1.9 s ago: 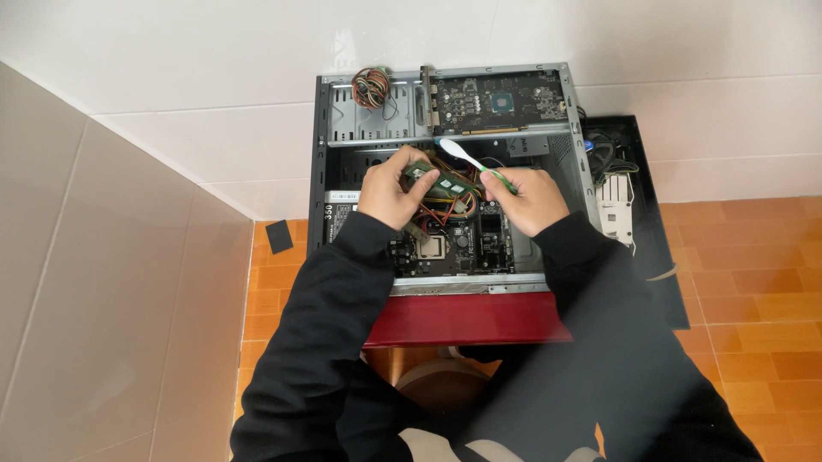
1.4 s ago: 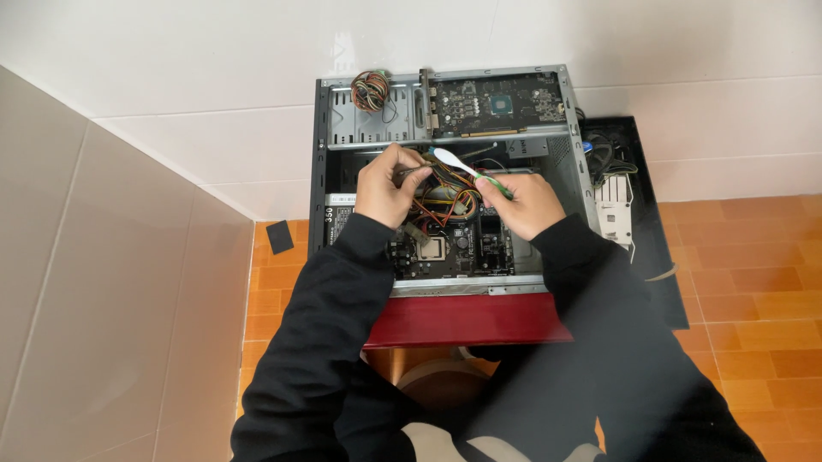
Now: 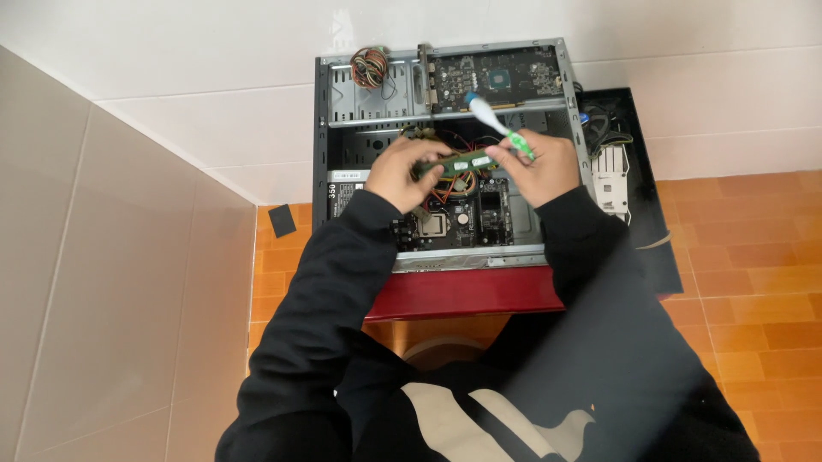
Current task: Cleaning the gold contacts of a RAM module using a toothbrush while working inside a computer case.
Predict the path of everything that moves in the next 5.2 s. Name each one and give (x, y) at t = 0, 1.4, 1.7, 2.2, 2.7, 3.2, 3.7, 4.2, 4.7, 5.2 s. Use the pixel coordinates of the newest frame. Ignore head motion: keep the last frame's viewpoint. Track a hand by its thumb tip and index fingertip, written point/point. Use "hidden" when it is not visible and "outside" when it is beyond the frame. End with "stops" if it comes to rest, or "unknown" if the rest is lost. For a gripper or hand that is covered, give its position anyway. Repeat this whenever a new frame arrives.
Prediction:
green RAM module: (455, 164) (446, 156) (438, 159) (437, 166) (436, 164) (435, 167) (442, 173) (440, 165) (434, 160) (431, 158)
green and white toothbrush: (506, 132) (478, 146) (477, 148) (474, 150) (474, 150) (474, 151) (469, 154) (473, 150) (471, 150) (477, 146)
left hand: (441, 167)/(448, 153) (447, 146)/(441, 143) (441, 145)/(437, 140) (442, 148)/(439, 140) (440, 147)/(435, 142) (441, 148)/(436, 143) (443, 154)/(441, 146) (441, 150)/(438, 142) (438, 145)/(431, 145) (432, 140)/(423, 146)
right hand: (492, 152)/(501, 156) (478, 152)/(485, 176) (481, 155)/(491, 179) (479, 158)/(491, 183) (478, 156)/(487, 181) (477, 158)/(486, 184) (473, 160)/(486, 188) (476, 157)/(487, 183) (473, 160)/(486, 184) (478, 154)/(488, 180)

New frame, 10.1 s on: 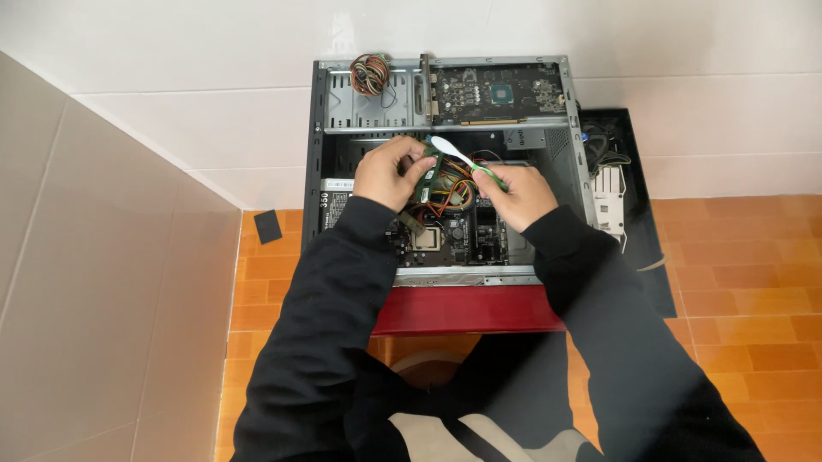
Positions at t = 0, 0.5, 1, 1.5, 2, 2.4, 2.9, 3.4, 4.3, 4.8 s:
green RAM module: (426, 173) (428, 173) (428, 186) (452, 188) (451, 187) (452, 171) (453, 165) (440, 151) (437, 148) (435, 144)
green and white toothbrush: (474, 166) (477, 163) (481, 161) (484, 154) (476, 162) (494, 147) (499, 141) (475, 165) stops
left hand: (432, 157)/(421, 160) (431, 157)/(421, 160) (440, 156)/(424, 164) (464, 199)/(440, 181) (465, 205)/(450, 177) (451, 188)/(441, 154) (444, 181)/(443, 154) (433, 171)/(426, 141) (433, 166)/(424, 139) (432, 164)/(421, 134)
right hand: (477, 172)/(487, 200) (479, 169)/(489, 198) (482, 169)/(489, 195) (478, 170)/(480, 195) (465, 187)/(478, 202) (477, 168)/(485, 185) (485, 161)/(491, 178) (479, 172)/(482, 197) (482, 169)/(484, 198) (485, 166)/(485, 198)

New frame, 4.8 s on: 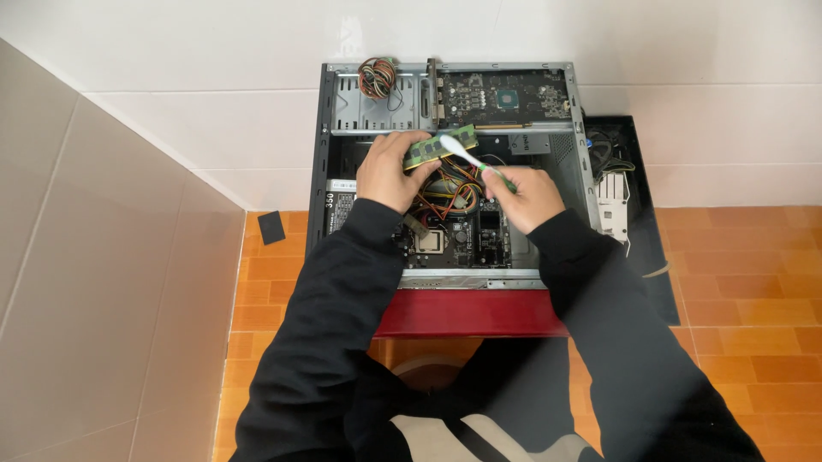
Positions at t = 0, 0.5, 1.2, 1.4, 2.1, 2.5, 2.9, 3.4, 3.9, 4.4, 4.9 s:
left hand: (437, 167)/(427, 138) (435, 165)/(427, 136) (434, 164)/(428, 135) (434, 165)/(429, 136) (438, 158)/(430, 180) (438, 152)/(420, 180) (424, 141)/(414, 174) stops

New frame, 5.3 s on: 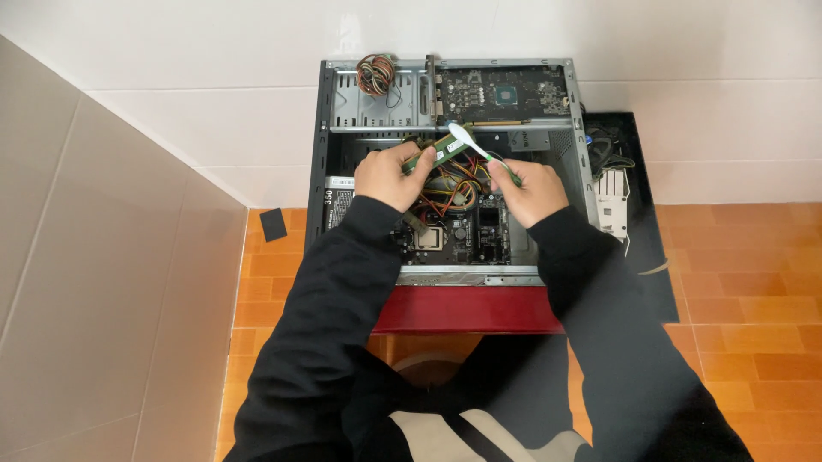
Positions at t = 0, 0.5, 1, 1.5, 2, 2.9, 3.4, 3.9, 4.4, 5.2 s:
green RAM module: (438, 151) (439, 152) (441, 144) (438, 154) (450, 165) (462, 157) (443, 143) (436, 145) (436, 149) (467, 171)
green and white toothbrush: (489, 157) (488, 161) (483, 163) (500, 148) (501, 147) (503, 139) (485, 160) (490, 153) (490, 152) (501, 148)
left hand: (431, 143)/(415, 176) (432, 148)/(416, 176) (433, 164)/(426, 152) (435, 147)/(421, 163) (456, 169)/(447, 166) (451, 171)/(447, 146) (439, 161)/(429, 134) (433, 158)/(424, 137) (434, 156)/(431, 148) (454, 179)/(452, 176)
right hand: (493, 163)/(495, 193) (490, 168)/(492, 194) (487, 170)/(489, 195) (504, 155)/(502, 186) (486, 168)/(487, 156) (490, 158)/(494, 172) (488, 165)/(488, 193) (493, 161)/(493, 190) (494, 161)/(492, 189) (487, 168)/(509, 185)

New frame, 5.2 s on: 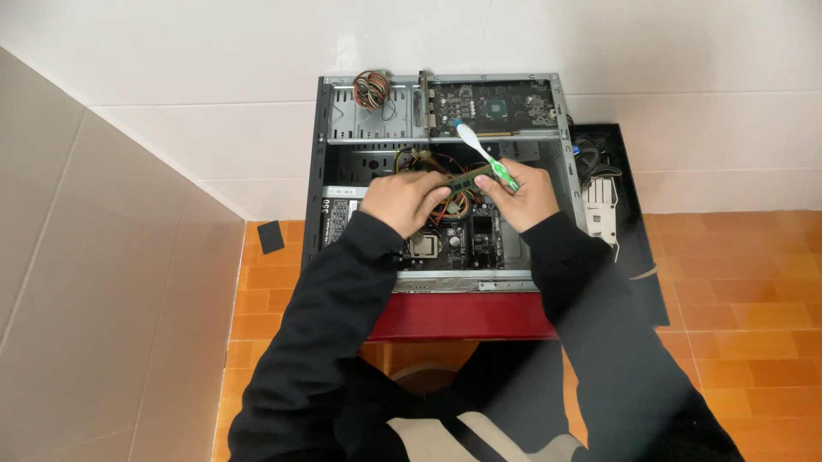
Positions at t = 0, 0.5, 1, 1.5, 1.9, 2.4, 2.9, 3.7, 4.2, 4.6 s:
green RAM module: (459, 181) (446, 184) (448, 186) (464, 175) (464, 178) (450, 167) (435, 157) (425, 162) stops
green and white toothbrush: (491, 159) (485, 162) (486, 164) (499, 157) (499, 152) (498, 156) (474, 176) (473, 177) (470, 179) (483, 169)
right hand: (479, 178)/(500, 195) (473, 180)/(489, 195) (474, 181)/(493, 197) (482, 174)/(503, 189) (483, 174)/(501, 191) (481, 170)/(492, 193) (481, 183)/(481, 207) (480, 184)/(484, 209) (477, 187)/(480, 210) (486, 179)/(491, 204)

